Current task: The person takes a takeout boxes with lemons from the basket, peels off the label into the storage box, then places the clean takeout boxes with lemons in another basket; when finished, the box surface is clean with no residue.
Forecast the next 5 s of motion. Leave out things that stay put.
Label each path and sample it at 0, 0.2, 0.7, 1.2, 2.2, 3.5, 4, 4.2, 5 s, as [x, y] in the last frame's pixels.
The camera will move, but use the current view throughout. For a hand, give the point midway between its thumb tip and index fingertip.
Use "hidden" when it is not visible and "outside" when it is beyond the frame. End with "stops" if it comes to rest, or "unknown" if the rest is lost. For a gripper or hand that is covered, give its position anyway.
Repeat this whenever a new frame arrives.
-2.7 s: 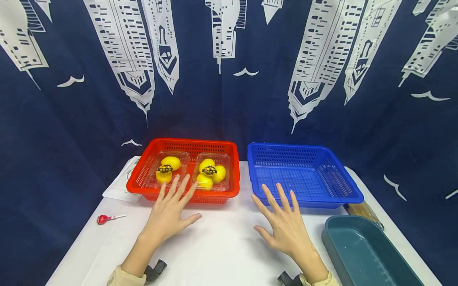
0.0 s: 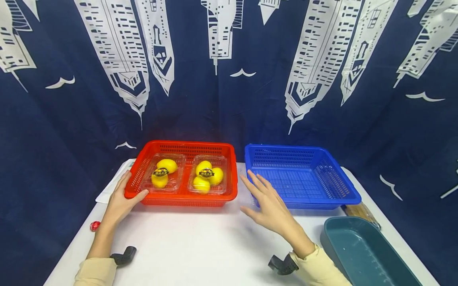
right hand: [245, 192] [237, 185] [225, 163] [217, 170] [215, 171] stops

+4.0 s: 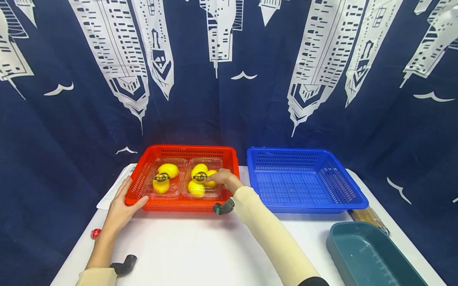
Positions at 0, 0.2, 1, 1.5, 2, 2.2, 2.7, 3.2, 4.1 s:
clear plastic takeout box with three lemons: [203, 179] [203, 179] [204, 178] [204, 177] [205, 175] [206, 173] [213, 174] [220, 178] [238, 204]
black and gold round sticker label: [200, 176] [200, 176] [199, 176] [199, 174] [199, 171] [200, 170] [208, 168] [218, 173] [238, 200]
right hand: [217, 176] [217, 176] [215, 176] [216, 174] [217, 171] [218, 172] [231, 171] [240, 178] [257, 204]

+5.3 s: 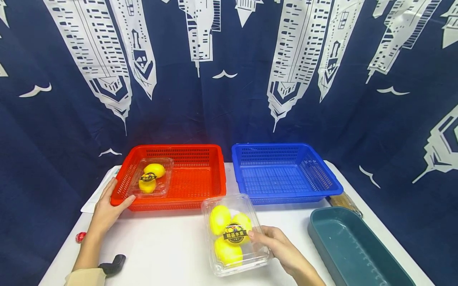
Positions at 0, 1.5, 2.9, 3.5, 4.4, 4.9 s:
black and gold round sticker label: [235, 233] [234, 244] stops
right hand: [254, 233] [253, 247] [255, 245] stops

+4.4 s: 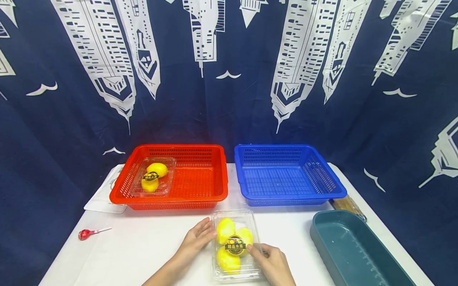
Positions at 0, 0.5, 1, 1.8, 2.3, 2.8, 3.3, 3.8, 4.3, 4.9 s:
right hand: [257, 246] [258, 244] [259, 244] [261, 233] [244, 237] [241, 238] stops

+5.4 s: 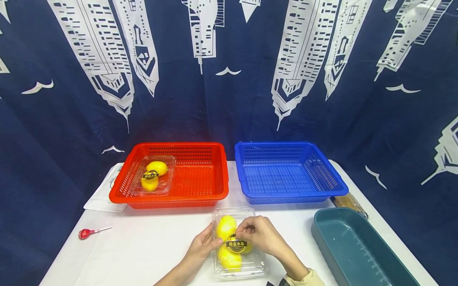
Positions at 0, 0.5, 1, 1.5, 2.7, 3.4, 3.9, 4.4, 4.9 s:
black and gold round sticker label: [237, 243] [236, 243] [236, 243] [236, 243] [237, 243] [236, 240] [253, 242] [308, 236] [335, 229]
right hand: [242, 237] [242, 236] [242, 236] [243, 236] [243, 235] [243, 234] [260, 234] [311, 228] [339, 224]

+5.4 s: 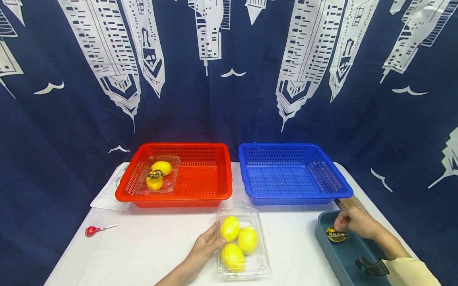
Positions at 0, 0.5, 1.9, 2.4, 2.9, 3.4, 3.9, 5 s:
right hand: [341, 229] [338, 228] [338, 225] [334, 217] [308, 217] [277, 226] [265, 231] [258, 233]

